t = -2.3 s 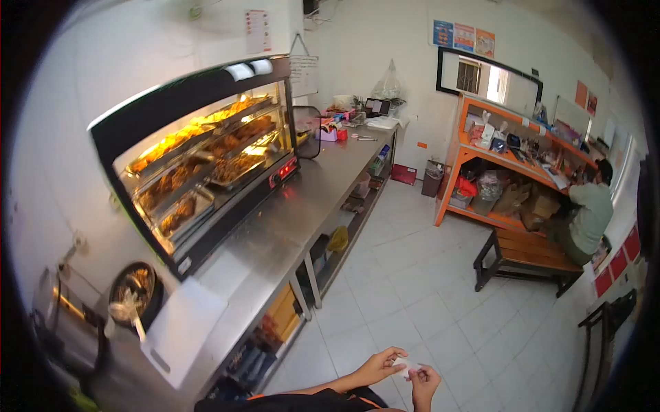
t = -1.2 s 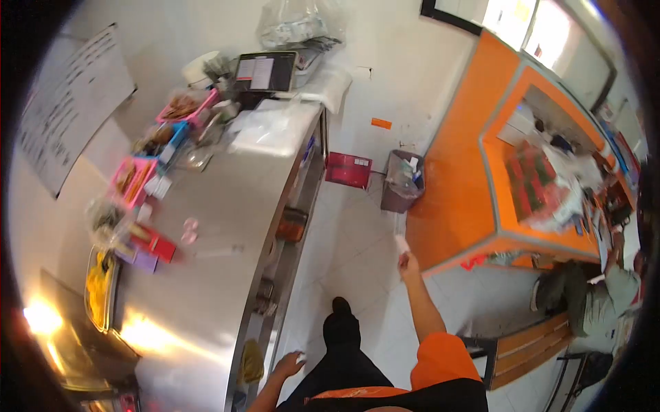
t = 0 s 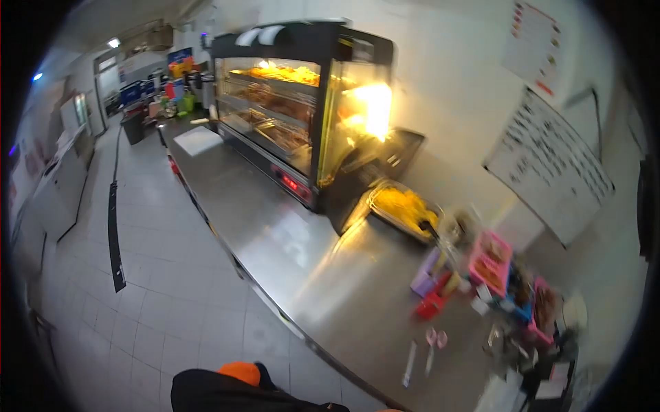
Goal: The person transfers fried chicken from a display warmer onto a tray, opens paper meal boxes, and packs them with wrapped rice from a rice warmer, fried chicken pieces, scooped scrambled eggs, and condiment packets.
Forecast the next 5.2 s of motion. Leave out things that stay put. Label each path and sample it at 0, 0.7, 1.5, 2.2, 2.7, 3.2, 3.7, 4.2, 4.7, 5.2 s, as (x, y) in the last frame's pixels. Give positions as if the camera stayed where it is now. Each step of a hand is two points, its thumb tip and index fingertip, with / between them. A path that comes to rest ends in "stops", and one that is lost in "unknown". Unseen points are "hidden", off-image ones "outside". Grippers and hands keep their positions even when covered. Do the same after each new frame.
steel tray with a few pale chicken pieces: (248, 121) (248, 121) (248, 121) (248, 121) (248, 121) (248, 121) (248, 121) (248, 121) (247, 121) (222, 120)
sliding glass door with red handle: (248, 99) (248, 99) (248, 99) (248, 99) (248, 99) (248, 99) (247, 98) (269, 107) (288, 110) (288, 110)
left hand: (262, 374)/(260, 372) (201, 274)/(202, 279) (154, 166)/(152, 165) (210, 102)/(210, 103) (192, 123)/(196, 121) (191, 130)/(194, 127) (215, 84)/(214, 81) (226, 90)/(225, 88) (217, 106)/(219, 104) (205, 115)/(210, 118)
right hand: (340, 365)/(341, 362) (250, 147)/(251, 145) (265, 47)/(266, 40) (195, 145)/(198, 143) (196, 128)/(200, 124) (213, 117)/(212, 112) (214, 131)/(212, 129) (219, 142)/(220, 142) (248, 123)/(250, 126) (209, 123)/(214, 127)

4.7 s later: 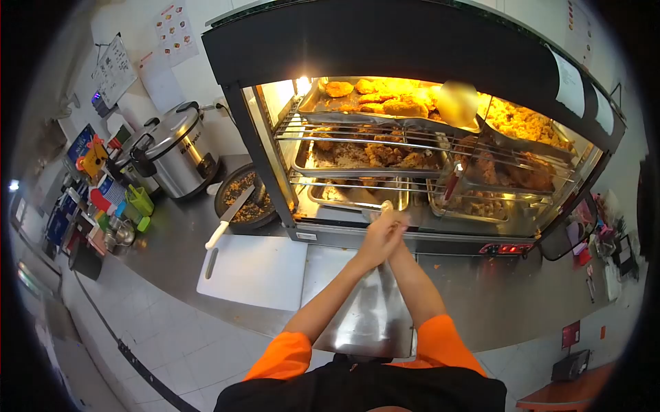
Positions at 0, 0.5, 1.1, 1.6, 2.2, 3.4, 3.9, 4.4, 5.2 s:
steel tray with a few pale chicken pieces: (357, 194) (364, 233) (422, 315) (480, 305) (480, 305) (480, 305) (480, 305) (483, 305) (478, 306)
sliding glass door with red handle: (495, 170) (495, 170) (495, 170) (495, 170) (388, 154) (426, 161) stops
second sliding glass door with red handle: (505, 170) (505, 170) (505, 170) (505, 170) (520, 174) (465, 170) stops
orange fried chicken piece: hidden hidden hidden hidden hidden (524, 179) (530, 246) (498, 280) (492, 283)
left hand: (403, 226)/(405, 219) (287, 238)/(293, 235) (375, 357)/(369, 353) (447, 335)/(449, 322) (406, 180)/(412, 173) (416, 309)/(414, 310) (434, 326)/(432, 320) stops
right hand: (386, 202)/(386, 205) (402, 270)/(405, 266) (495, 312)/(497, 310) (521, 278)/(526, 270) (572, 205)/(580, 201) (510, 175)/(518, 154) (528, 256)/(540, 238) (494, 300)/(496, 277) (524, 176)/(530, 169)

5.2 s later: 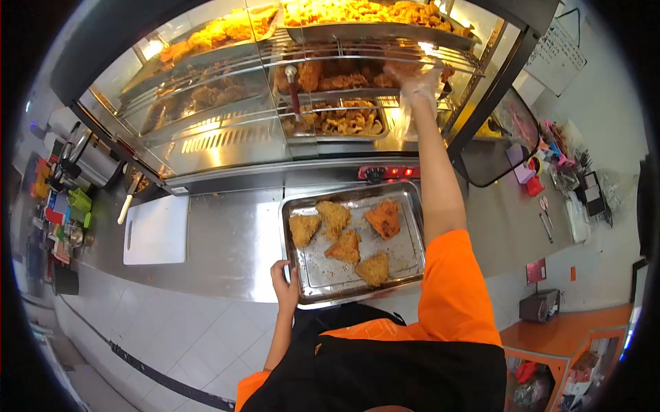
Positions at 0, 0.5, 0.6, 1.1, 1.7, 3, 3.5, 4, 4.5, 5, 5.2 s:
small round fried chicken piece: (418, 76) (407, 226) (405, 219) (399, 224) stops
triangular fried chicken piece: hidden hidden hidden hidden (438, 83) (390, 261) stops
reddish fried chicken piece: hidden hidden hidden hidden hidden (384, 71) (371, 78) (353, 234) (339, 228) stops
left hand: (293, 270)/(288, 264) (296, 269)/(290, 262) (298, 269)/(292, 262) (295, 269)/(290, 263) (295, 266)/(289, 260) (287, 253)/(283, 244) stops
right hand: (394, 77)/(411, 69) (403, 225)/(414, 218) (400, 223)/(418, 216) (437, 74)/(449, 86) (456, 61)/(450, 68) (380, 62)/(381, 47) (407, 102)/(396, 79) (362, 232)/(360, 233) (372, 147)/(383, 129) (335, 76)/(340, 74) (364, 65)/(361, 57)

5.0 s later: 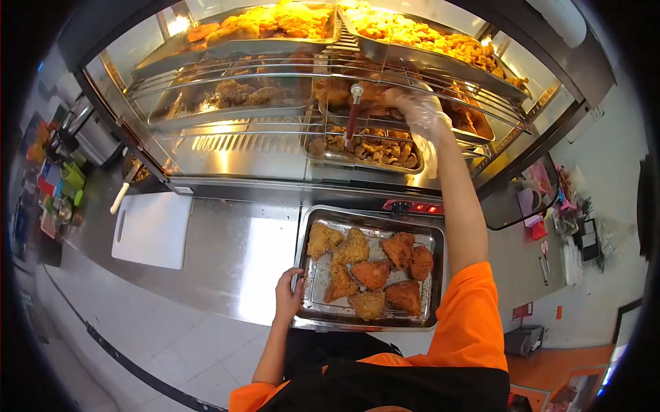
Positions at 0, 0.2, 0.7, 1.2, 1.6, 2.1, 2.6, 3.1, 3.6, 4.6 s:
large round fried chicken piece: (390, 100) (403, 100) (395, 230) (379, 242) (389, 241) stops
right hand: (389, 102)/(392, 100) (423, 99)/(419, 88) (415, 228)/(408, 214) (391, 264)/(379, 254) (399, 240)/(388, 221) (389, 118)/(398, 103) (383, 117)/(392, 103) (409, 114)/(416, 97) (349, 101)/(359, 95) (373, 99)/(377, 96)

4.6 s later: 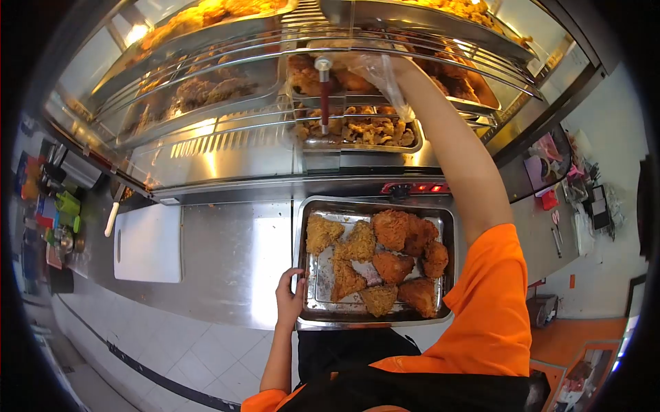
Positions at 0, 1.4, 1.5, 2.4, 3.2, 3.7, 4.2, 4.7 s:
right hand: (352, 73)/(357, 69) (480, 81)/(483, 75) (476, 84)/(478, 77) (456, 83)/(455, 61) unknown

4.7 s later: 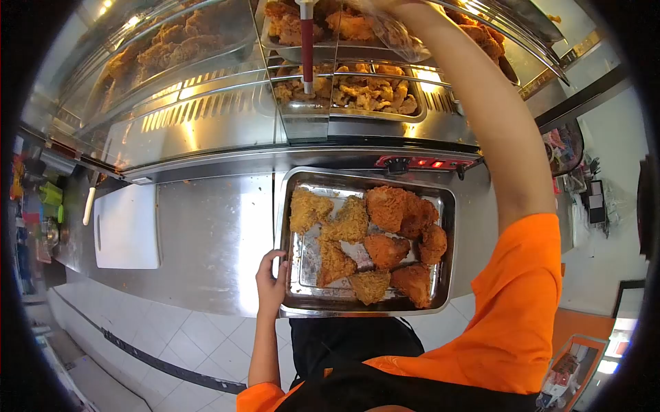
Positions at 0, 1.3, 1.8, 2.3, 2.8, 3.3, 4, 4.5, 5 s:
oblong fried chicken piece: hidden (455, 142) (392, 285) stops
steel tray heaped with fried chicken: (382, 28) (382, 28) (382, 28) (382, 28) (382, 28) (420, 47) (420, 86) (403, 114) (408, 116)
large golden fried chicken piece: hidden hidden hidden (497, 61) (497, 61) (497, 61) (497, 61) (559, 126) (474, 97)
left hand: (285, 263)/(283, 254) (284, 264)/(283, 254) (285, 264)/(284, 255) (286, 264)/(284, 255) (292, 263)/(288, 253) (395, 122)/(391, 101) (355, 134)/(348, 145) (345, 194)/(350, 191) (343, 189)/(339, 196)
right hand: (357, 0)/outside (466, 147)/(458, 118) (407, 291)/(406, 275) (405, 254)/(432, 218) (501, 111)/(522, 93) (496, 126)/(501, 113) (509, 157)/(524, 139) (556, 164)/(565, 140) (542, 136)/(535, 107)

